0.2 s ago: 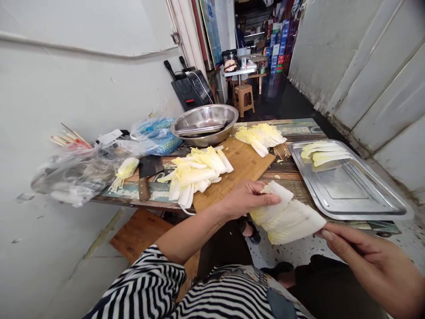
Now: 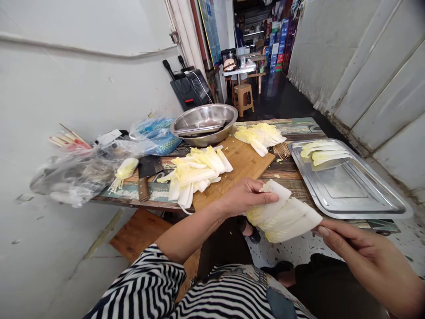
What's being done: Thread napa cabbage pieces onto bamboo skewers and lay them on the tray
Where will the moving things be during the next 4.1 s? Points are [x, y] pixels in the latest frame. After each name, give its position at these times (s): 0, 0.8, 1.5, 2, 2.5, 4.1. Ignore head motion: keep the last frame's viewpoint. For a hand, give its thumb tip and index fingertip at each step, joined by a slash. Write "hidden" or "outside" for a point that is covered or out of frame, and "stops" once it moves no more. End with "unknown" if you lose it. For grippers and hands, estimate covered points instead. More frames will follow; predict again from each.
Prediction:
bamboo skewer with cabbage leaves: [292, 220] [285, 218] [295, 201] [296, 205] hidden [298, 204]
broad napa cabbage piece: [271, 200] [266, 197] [277, 182] hidden hidden hidden
left hand: [283, 199]/[279, 204] [281, 195]/[277, 199] [279, 177]/[275, 167] [294, 203]/[290, 205] [286, 200]/[281, 208] unknown
right hand: [318, 232]/[308, 226] [310, 228]/[299, 222] [321, 217]/[315, 216] [314, 217]/[304, 213] [318, 220]/[306, 216] [328, 223]/[320, 215]

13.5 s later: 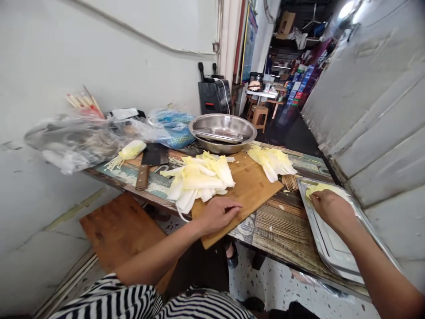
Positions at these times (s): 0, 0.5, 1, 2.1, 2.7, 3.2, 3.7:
bamboo skewer with cabbage leaves: [317, 190] [335, 199] stops
thin bamboo skewer: hidden hidden [293, 187] hidden [272, 249] [258, 230] [296, 252]
pale napa cabbage pieces: hidden hidden hidden [218, 172] [222, 171] [239, 191] [269, 227]
left hand: [239, 207]/[245, 209] [239, 209]/[246, 211] [239, 209]/[244, 210] [233, 191]/[235, 181] [230, 188]/[234, 186] unknown
right hand: [309, 200]/[314, 198] [288, 179]/[294, 178] [295, 174]/[295, 186] unknown

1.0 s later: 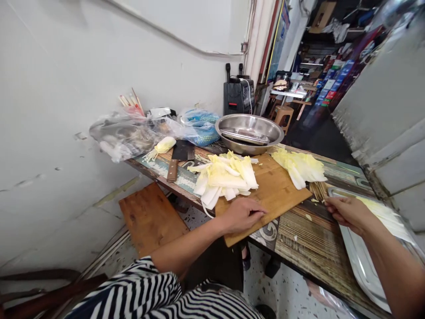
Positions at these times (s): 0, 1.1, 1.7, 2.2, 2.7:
thin bamboo skewer: [323, 197] hidden [298, 261] [284, 238] [331, 270]
pale napa cabbage pieces: hidden [242, 173] [246, 172] [264, 194] [300, 237]
left hand: [262, 213]/[267, 214] [257, 194]/[259, 183] [253, 190]/[256, 188] unknown

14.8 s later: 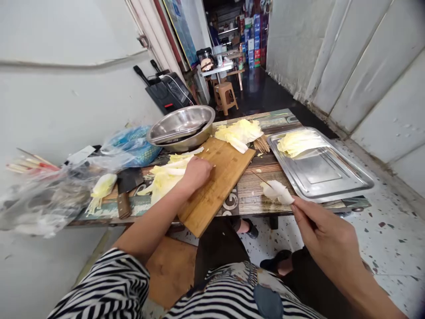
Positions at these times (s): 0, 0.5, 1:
thin bamboo skewer: [274, 188] [284, 182] hidden
pale napa cabbage pieces: [277, 192] [280, 182] [276, 176]
small napa cabbage piece: hidden [195, 142] [215, 157]
left hand: [210, 166]/[208, 171] [223, 160]/[231, 155] [220, 173]/[226, 174]
right hand: [295, 208]/[285, 200] [296, 200]/[290, 197] [282, 201]/[279, 194]

